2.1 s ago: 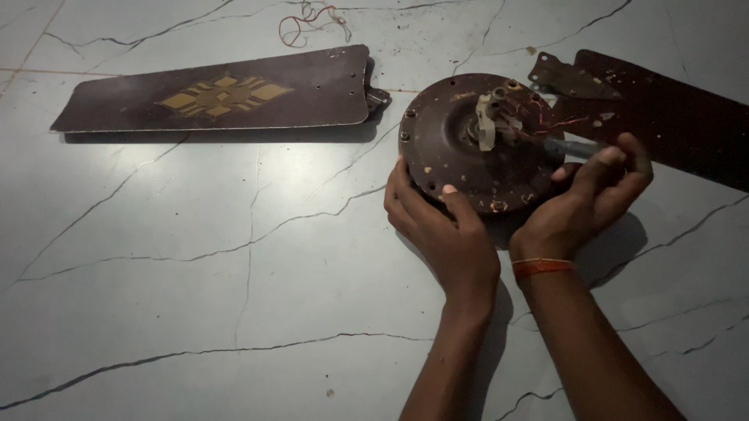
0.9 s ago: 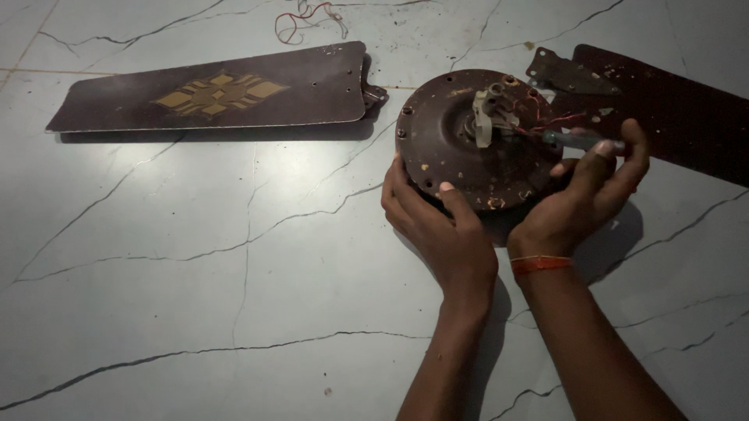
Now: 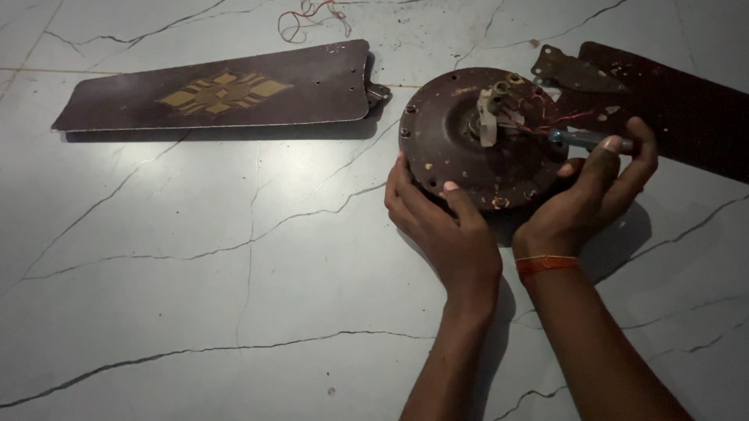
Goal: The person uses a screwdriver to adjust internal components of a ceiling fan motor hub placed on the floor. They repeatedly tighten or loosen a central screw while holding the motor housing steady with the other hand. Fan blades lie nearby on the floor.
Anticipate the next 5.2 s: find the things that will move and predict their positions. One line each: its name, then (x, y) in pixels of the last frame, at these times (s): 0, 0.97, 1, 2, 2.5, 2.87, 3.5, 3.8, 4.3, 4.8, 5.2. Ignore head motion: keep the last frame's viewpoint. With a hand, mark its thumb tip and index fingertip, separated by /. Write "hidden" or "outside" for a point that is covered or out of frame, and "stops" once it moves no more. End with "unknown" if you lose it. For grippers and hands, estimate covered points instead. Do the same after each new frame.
blue-handled screwdriver: (570, 138) (571, 138) (571, 138) (570, 135) (569, 135) (553, 134) (565, 140) (561, 140) (558, 140) (564, 138) (563, 137)
right hand: (618, 141)/(630, 121) (613, 146)/(640, 119) (615, 146)/(642, 117) (604, 140)/(636, 121) (603, 142)/(637, 124) (599, 135)/(620, 116) (613, 150)/(622, 131) stops

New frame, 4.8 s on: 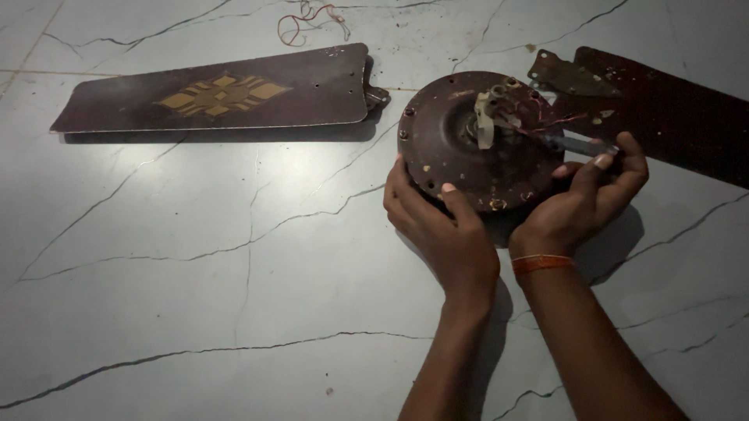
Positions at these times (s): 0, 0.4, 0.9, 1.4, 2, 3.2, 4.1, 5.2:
left hand: (447, 188)/(397, 157) (445, 188)/(397, 157) (445, 189)/(397, 158) (446, 188)/(398, 157) (445, 187)/(397, 158) (444, 187)/(398, 156) (447, 187)/(398, 157) (429, 186)/(400, 156)
right hand: (607, 156)/(620, 137) (607, 153)/(619, 133) (615, 155)/(626, 138) (609, 159)/(624, 139) (609, 146)/(619, 125) (604, 153)/(628, 125) (589, 148)/(636, 121) (596, 143)/(630, 125)

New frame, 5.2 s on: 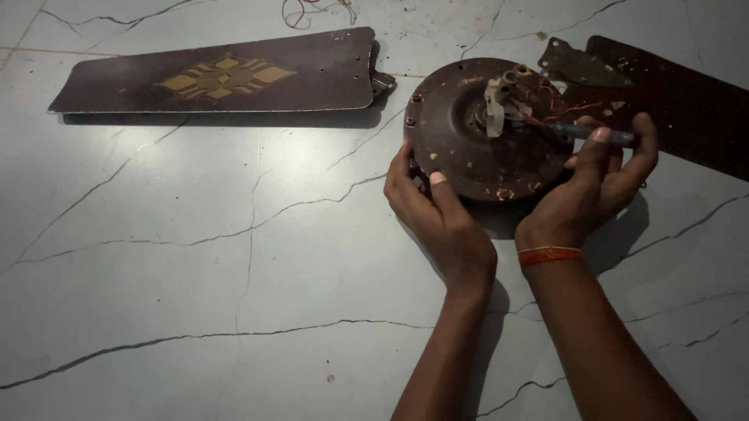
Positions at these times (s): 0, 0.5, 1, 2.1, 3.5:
blue-handled screwdriver: (573, 130) (573, 131) (580, 136) (584, 127) (569, 151)
left hand: (435, 174)/(405, 143) (439, 175)/(408, 144) (439, 175)/(402, 143) (432, 177)/(407, 153) (467, 174)/(400, 138)
right hand: (606, 133)/(641, 115) (615, 131)/(643, 123) (617, 142)/(648, 130) (619, 141)/(639, 134) (600, 136)/(643, 111)

